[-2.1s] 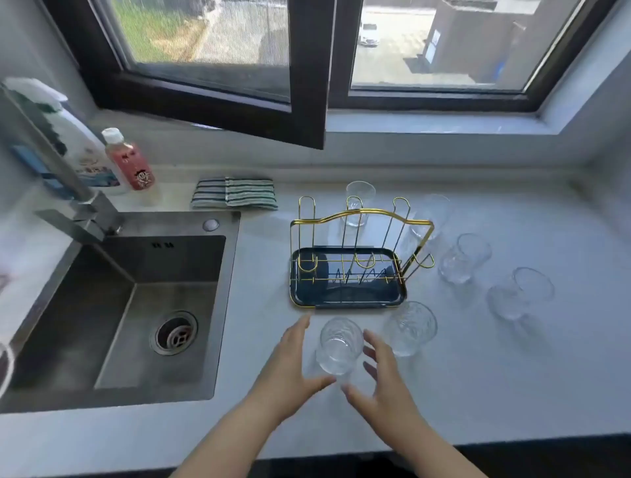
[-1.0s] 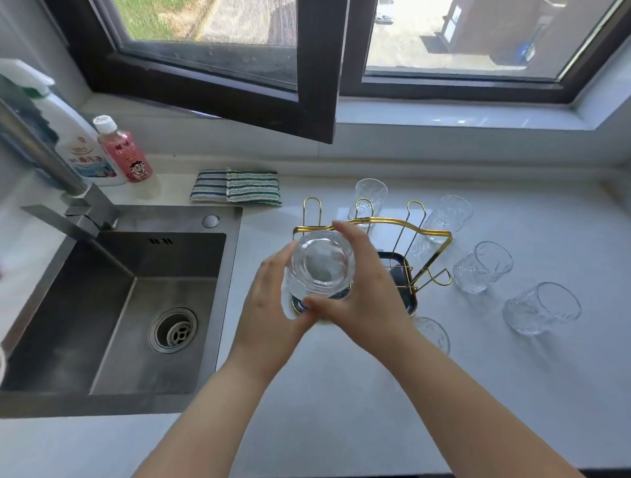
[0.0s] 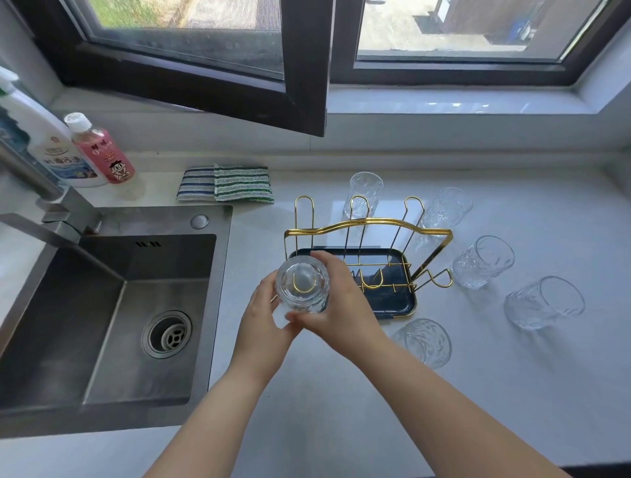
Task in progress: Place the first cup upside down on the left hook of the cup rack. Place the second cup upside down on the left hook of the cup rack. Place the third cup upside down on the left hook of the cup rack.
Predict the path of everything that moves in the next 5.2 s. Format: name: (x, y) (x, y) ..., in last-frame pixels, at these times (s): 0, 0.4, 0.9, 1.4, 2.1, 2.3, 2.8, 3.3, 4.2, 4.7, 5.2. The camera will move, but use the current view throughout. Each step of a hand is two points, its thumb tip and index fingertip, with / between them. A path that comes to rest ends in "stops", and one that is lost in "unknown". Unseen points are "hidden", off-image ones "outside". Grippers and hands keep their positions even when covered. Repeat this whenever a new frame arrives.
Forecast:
clear patterned glass cup: (423, 344) (423, 344) (427, 347) (445, 349) (399, 278) (380, 273) (368, 283) (370, 284) stops
clear patterned glass cup: (543, 303) (543, 303) (543, 303) (543, 303) (543, 303) (543, 303) (543, 303) (543, 303) (545, 303) (545, 299) (505, 308)
left hand: (311, 311)/(291, 269) (320, 326)/(279, 279) (442, 376)/(415, 310) (466, 373)/(436, 326) (409, 322)/(381, 250) (390, 311)/(370, 242) (368, 313)/(340, 257) (373, 318)/(355, 261) (557, 324)/(518, 277) (577, 318)/(538, 265) (528, 344)/(490, 294)
right hand: (285, 316)/(309, 252) (297, 337)/(326, 267) (430, 382)/(450, 338) (473, 368)/(448, 338) (392, 324)/(400, 239) (369, 313)/(380, 236) (363, 311)/(369, 247) (359, 312)/(379, 242) (541, 326)/(564, 293) (545, 319)/(565, 286) (552, 307)/(488, 285)

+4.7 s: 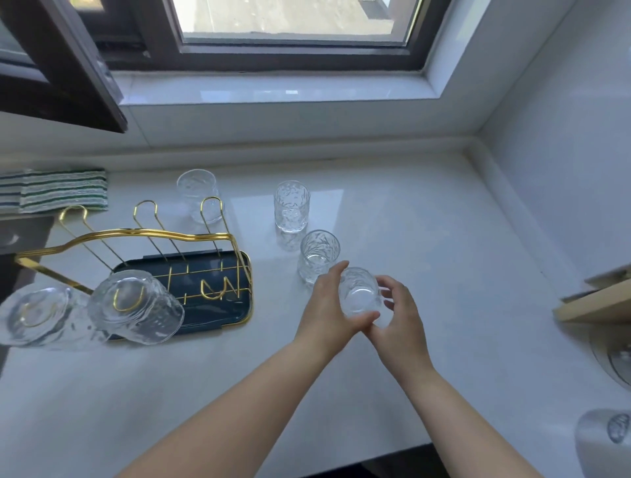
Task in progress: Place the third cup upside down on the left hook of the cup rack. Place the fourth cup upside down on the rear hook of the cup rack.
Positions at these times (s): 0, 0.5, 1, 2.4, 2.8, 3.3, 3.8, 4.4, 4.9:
clear patterned glass cup: (359, 294) (236, 323) (211, 285) (221, 286) (214, 293) stops
clear patterned glass cup: (318, 256) (318, 256) (318, 256) (318, 256) (318, 256) (323, 249) (317, 241) (214, 171) (222, 208)
left hand: (377, 312)/(350, 259) (234, 364)/(197, 312) (217, 329)/(168, 242) (214, 320)/(177, 251) (298, 343)/(300, 291) (340, 262)/(308, 223) (330, 255)/(295, 213) (206, 207)/(196, 141) (217, 234)/(210, 187)
right hand: (355, 314)/(371, 279) (255, 321)/(241, 295) (186, 329)/(201, 251) (192, 320)/(217, 253) (309, 304)/(315, 274) (345, 303)/(355, 269) (341, 225)/(312, 227) (206, 209)/(203, 139) (209, 237)/(208, 181)

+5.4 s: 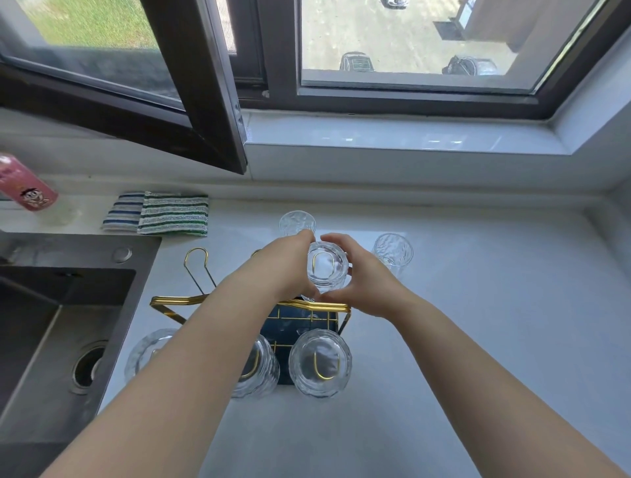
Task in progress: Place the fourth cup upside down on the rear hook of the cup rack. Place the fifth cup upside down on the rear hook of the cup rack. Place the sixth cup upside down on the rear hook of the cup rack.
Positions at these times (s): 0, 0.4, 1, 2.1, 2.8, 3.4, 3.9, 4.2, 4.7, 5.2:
clear patterned glass cup: (326, 267) (327, 270) (314, 275) stops
clear patterned glass cup: (391, 253) (391, 253) (391, 256) (341, 277) (252, 239) (260, 258) (260, 260) (260, 263) (255, 275) (255, 275)
clear patterned glass cup: (297, 224) (297, 224) (297, 224) (297, 224) (297, 224) (297, 224) (297, 224) (297, 224) (299, 231) (319, 193)
left hand: (321, 295)/(316, 242) (336, 285)/(325, 223) (447, 299)/(409, 258) (340, 324)/(302, 258) (259, 271)/(230, 183) (262, 287)/(251, 240) (264, 290)/(252, 231) (274, 277)/(253, 218) (293, 222)/(271, 204) (299, 182)/(292, 196)
right hand: (309, 299)/(319, 238) (351, 294)/(361, 237) (381, 268)/(399, 241) (388, 294)/(349, 259) (255, 272)/(231, 206) (263, 293)/(245, 232) (265, 295)/(246, 228) (296, 225)/(301, 183) (297, 257)/(305, 210) (310, 222)/(322, 175)

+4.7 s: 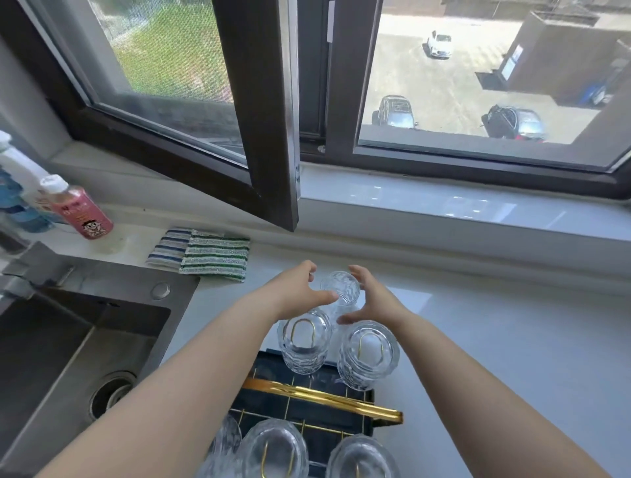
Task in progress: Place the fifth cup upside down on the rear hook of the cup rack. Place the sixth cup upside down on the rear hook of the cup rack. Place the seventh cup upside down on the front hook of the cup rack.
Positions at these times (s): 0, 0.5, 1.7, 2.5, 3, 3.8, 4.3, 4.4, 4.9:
clear patterned glass cup: (223, 448) (223, 448) (223, 448) (223, 448) (223, 448) (193, 446) (193, 451) (185, 464) (190, 467)
clear patterned glass cup: (272, 452) (272, 452) (272, 452) (272, 452) (272, 452) (272, 452) (272, 452) (272, 452) (274, 470)
clear patterned glass cup: (340, 293) (373, 268) (225, 300) (236, 320) (233, 334) stops
left hand: (340, 291)/(316, 264) (358, 261)/(343, 266) (242, 344)/(232, 275) (241, 358)/(243, 299) (195, 355)/(196, 307) outside/(195, 412) outside/(194, 396) outside/(191, 398) outside/(274, 403)
right hand: (336, 322)/(348, 269) (360, 299)/(380, 251) (206, 326)/(229, 244) (224, 353)/(236, 280) (212, 340)/(227, 289) outside/(193, 390) outside/(226, 391) outside/(255, 397) outside/(273, 407)

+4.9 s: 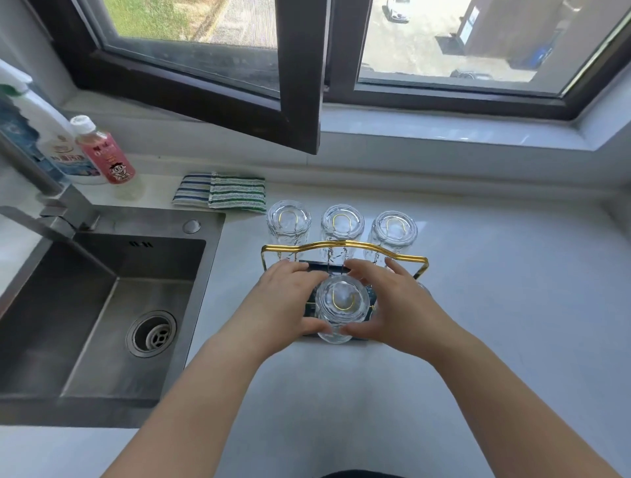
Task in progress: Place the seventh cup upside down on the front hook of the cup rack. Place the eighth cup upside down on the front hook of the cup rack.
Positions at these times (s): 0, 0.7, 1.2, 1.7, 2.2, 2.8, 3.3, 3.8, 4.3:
clear patterned glass cup: (392, 234) (392, 234) (392, 234) (392, 234) (392, 232) (395, 230) (387, 250) stops
clear patterned glass cup: (341, 229) (341, 229) (341, 229) (341, 229) (341, 229) (341, 229) (354, 212) (347, 223) (347, 223)
left hand: (336, 320)/(334, 262) (393, 326)/(390, 259) (409, 323)/(408, 269) (415, 264)/(418, 220) (385, 245)/(388, 200) (387, 245)/(393, 195) (343, 244)/(343, 202) (318, 243)/(315, 186) (293, 246)/(286, 197)
right hand: (333, 326)/(338, 257) (404, 338)/(409, 269) (406, 334)/(420, 268) (445, 252)/(453, 235) (386, 252)/(396, 199) (386, 251)/(400, 197) (346, 245)/(346, 202) (339, 238)/(341, 190) (299, 239)/(298, 198)

